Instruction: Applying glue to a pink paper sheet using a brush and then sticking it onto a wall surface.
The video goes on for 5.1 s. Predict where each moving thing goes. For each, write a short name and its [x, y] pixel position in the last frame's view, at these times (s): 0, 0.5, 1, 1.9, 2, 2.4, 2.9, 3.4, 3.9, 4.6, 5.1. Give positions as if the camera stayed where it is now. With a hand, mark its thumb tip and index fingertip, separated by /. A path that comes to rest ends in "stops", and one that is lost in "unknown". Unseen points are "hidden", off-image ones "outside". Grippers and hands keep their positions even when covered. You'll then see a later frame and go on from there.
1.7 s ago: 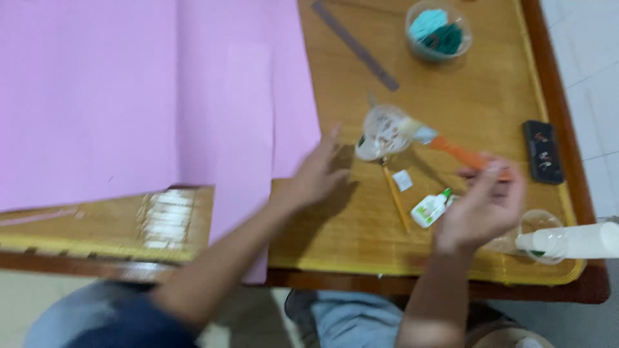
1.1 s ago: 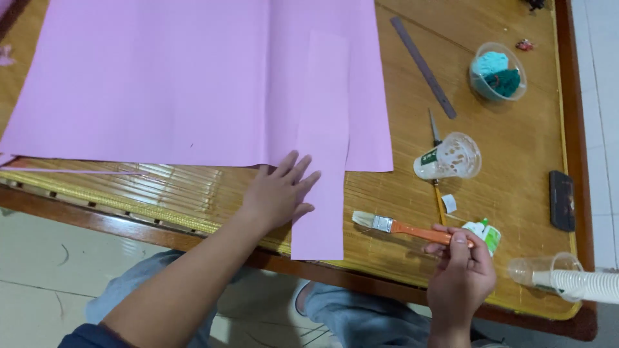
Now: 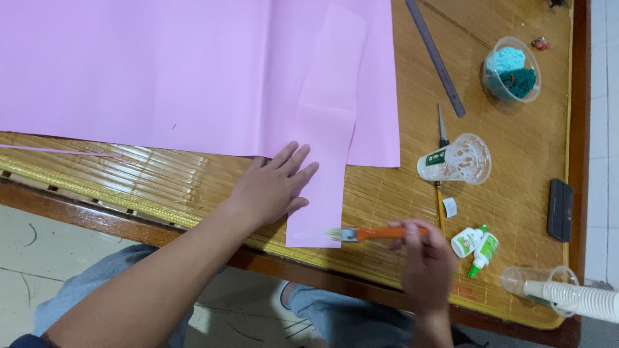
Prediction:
orange-handled brush: [377, 233] [385, 236] [379, 237] [372, 213] [367, 217] [384, 233] [384, 226] [376, 216] [353, 221] [346, 227] [337, 213]
left hand: [307, 200]/[315, 163] [307, 200]/[316, 162] [306, 200]/[315, 163] [285, 187]/[311, 160] [285, 185]/[303, 170] [308, 179]/[310, 173] [301, 180]/[305, 175] [301, 183]/[309, 174] [288, 167]/[308, 166] [293, 172]/[307, 174] [282, 172]/[309, 170]
right hand: [411, 225]/[399, 226] [421, 232]/[411, 230] [413, 230]/[400, 230] [394, 231]/[382, 216] [381, 236]/[368, 223] [392, 253]/[384, 240] [388, 244]/[379, 232] [379, 235]/[373, 226] [364, 238]/[351, 225] [366, 245]/[350, 246] [346, 230]/[339, 226]

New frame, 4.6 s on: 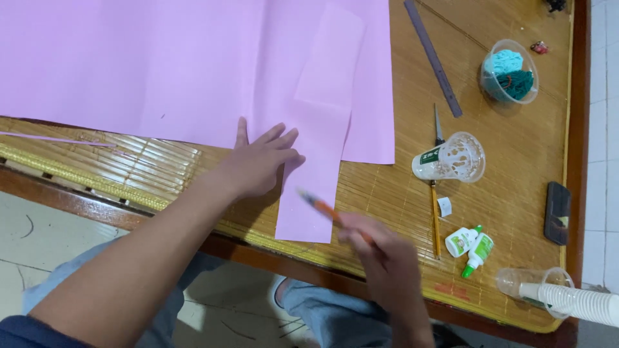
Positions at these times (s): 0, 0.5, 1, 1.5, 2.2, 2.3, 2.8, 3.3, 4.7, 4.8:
orange-handled brush: [335, 217] [325, 202] [311, 213] [309, 259] [345, 237] [339, 236] [329, 241] [339, 236] [346, 211] [344, 205]
left hand: [285, 162]/[300, 166] [275, 163]/[302, 163] [267, 160]/[300, 163] [272, 159]/[302, 162] [263, 159]/[301, 162] [264, 160]/[301, 163] [264, 160]/[301, 163] [258, 160]/[301, 161] [264, 164]/[296, 165] [262, 165]/[297, 166]
right hand: [353, 234]/[338, 235] [334, 219]/[327, 215] [322, 234]/[313, 231] [322, 280]/[313, 270] [372, 236]/[358, 233] [370, 233]/[353, 231] [358, 234]/[339, 234] [364, 230]/[349, 231] [376, 192]/[364, 192] [365, 190]/[352, 189]

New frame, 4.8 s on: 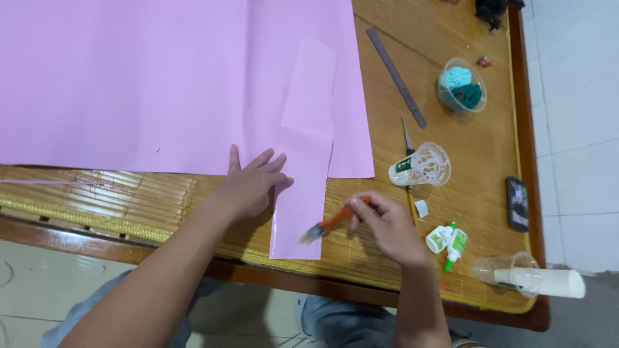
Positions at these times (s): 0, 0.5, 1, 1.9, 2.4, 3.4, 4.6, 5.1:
orange-handled brush: [337, 219] [355, 196] [372, 180] [357, 179] [338, 188] [350, 184] [325, 191] [330, 191]
left hand: [257, 189]/[288, 188] [249, 183]/[288, 171] [258, 180]/[288, 172] [252, 184]/[288, 170] [251, 187]/[287, 171] [251, 187]/[285, 174] [251, 188]/[284, 177] [250, 188]/[285, 172]
right hand: [354, 204]/[342, 204] [364, 183]/[357, 188] [379, 173]/[369, 173] [379, 168]/[367, 167] [363, 178]/[351, 179] [374, 178]/[363, 179] [351, 181]/[340, 181] [356, 183]/[344, 182]

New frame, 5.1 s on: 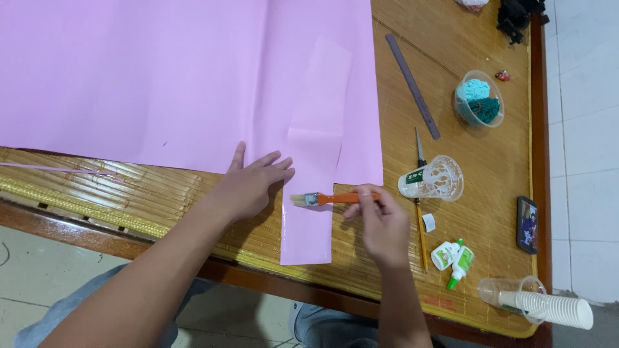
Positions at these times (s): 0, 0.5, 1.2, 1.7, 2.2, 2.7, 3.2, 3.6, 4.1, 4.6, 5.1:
orange-handled brush: [336, 198] [352, 192] [336, 190] [373, 183] [349, 189] [367, 188] [387, 193] [340, 183] [342, 187] [368, 200] [379, 229]
left hand: [252, 189]/[290, 174] [254, 188]/[291, 175] [254, 190]/[285, 148] [250, 191]/[282, 152] [253, 190]/[283, 153] [255, 191]/[286, 153] [287, 158]/[312, 142] [305, 158]/[310, 142] [305, 159]/[310, 139] [300, 158]/[310, 136] [301, 157]/[310, 134]
right hand: [364, 192]/[351, 190] [378, 187]/[366, 188] [363, 188]/[350, 186] [410, 190]/[402, 187] [374, 193]/[368, 186] [391, 195]/[386, 185] [415, 193]/[418, 178] [361, 186]/[356, 174] [365, 189]/[359, 181] [389, 198]/[381, 192] [400, 224]/[394, 218]

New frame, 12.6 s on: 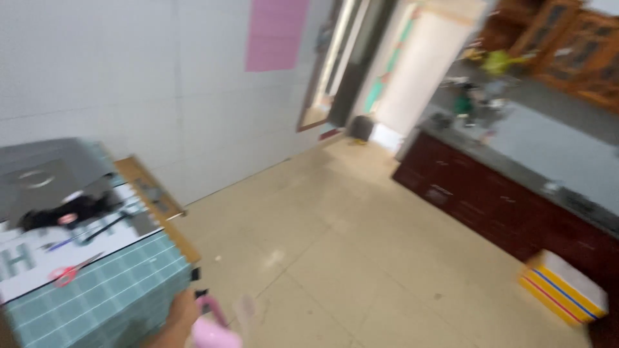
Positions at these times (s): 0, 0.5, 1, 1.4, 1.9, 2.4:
pink paper strip: [215, 329] [278, 261] [294, 190] [297, 155] [296, 137] [293, 122]
left hand: [201, 300]/[194, 300] [263, 264]/[257, 261] [288, 191]/[286, 197] [301, 156]/[298, 161] [301, 136]/[304, 141] [286, 121]/[285, 126]

